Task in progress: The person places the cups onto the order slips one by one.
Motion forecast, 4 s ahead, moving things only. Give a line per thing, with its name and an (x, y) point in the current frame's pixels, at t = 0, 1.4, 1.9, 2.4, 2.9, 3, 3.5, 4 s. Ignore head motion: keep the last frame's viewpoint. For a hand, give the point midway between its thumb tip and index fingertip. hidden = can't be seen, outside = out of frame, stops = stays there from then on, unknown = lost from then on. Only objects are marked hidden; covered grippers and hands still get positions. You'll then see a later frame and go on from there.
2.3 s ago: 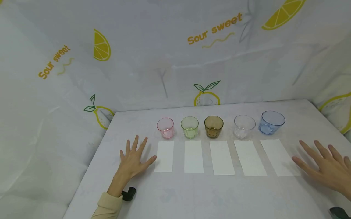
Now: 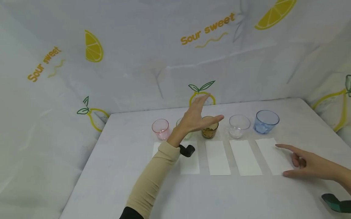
blue glass cup: (266, 122) (266, 122) (267, 121) (272, 117) (275, 117) (277, 119) (282, 132) (281, 141)
left hand: (221, 105) (274, 118) (274, 121) (280, 114) (284, 116) (285, 118) (289, 131) (289, 141)
right hand: (284, 159) (281, 161) (282, 160) (282, 160) (283, 159) (283, 159) (285, 160) (289, 166)

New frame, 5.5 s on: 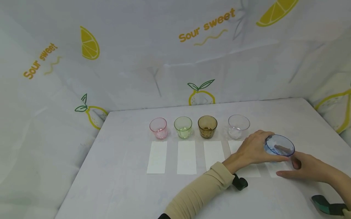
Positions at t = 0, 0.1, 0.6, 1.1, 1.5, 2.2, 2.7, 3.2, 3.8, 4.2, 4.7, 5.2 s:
left hand: (286, 148) (286, 148) (286, 147) (286, 147) (286, 147) (276, 130) (259, 119) (253, 116) (249, 119) (248, 122) stops
right hand: (287, 166) (287, 166) (287, 165) (287, 166) (289, 168) (293, 152) (291, 144) (276, 147) (259, 155) (254, 161) (253, 161) (252, 163)

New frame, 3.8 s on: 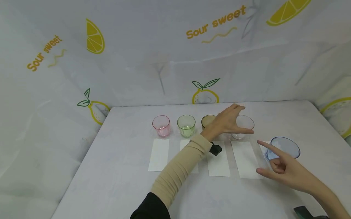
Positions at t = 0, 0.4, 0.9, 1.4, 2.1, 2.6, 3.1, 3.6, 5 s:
clear glass cup: (242, 127) (242, 127) (243, 127) (243, 126) (248, 124) (251, 123) (253, 125) (254, 131) (251, 143)
left hand: (254, 120) (253, 123) (252, 124) (252, 125) (258, 122) (261, 121) (264, 125) (265, 129) (261, 143)
right hand: (263, 157) (257, 162) (256, 163) (255, 164) (255, 165) (255, 165) (255, 164) (255, 165) (256, 167)

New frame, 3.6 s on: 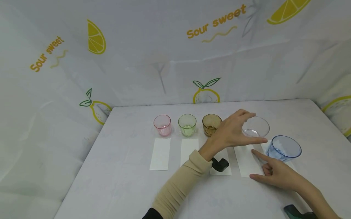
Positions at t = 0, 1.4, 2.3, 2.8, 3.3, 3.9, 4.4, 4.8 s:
clear glass cup: (254, 130) (252, 142) (251, 147) stops
left hand: (266, 128) (262, 142) (261, 147) (261, 149) (261, 149) (259, 148) (259, 145) (252, 133)
right hand: (256, 164) (257, 166) (257, 164) (259, 166) (257, 164) (257, 165) (260, 166) (268, 162)

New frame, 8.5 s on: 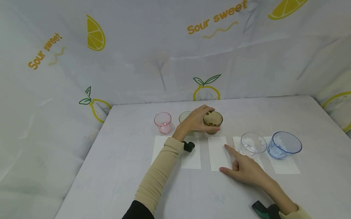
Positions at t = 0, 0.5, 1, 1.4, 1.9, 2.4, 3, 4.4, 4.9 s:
amber glass cup: (213, 122) (212, 121) (213, 121) (214, 116) (214, 115) (215, 118) (217, 128) (220, 135) (221, 139)
left hand: (221, 120) (221, 120) (222, 120) (223, 115) (223, 113) (224, 117) (227, 127) (230, 135) (231, 139)

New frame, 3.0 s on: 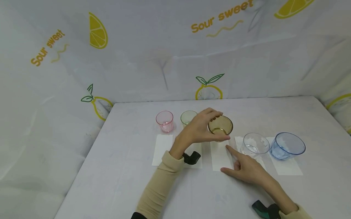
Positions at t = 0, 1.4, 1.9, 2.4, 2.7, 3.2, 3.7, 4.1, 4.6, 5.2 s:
amber glass cup: (220, 128) (222, 135) (224, 139) (224, 142) stops
left hand: (230, 127) (233, 135) (234, 140) (233, 143) (234, 144) (233, 145) (233, 144) (229, 144) (229, 144) (226, 137)

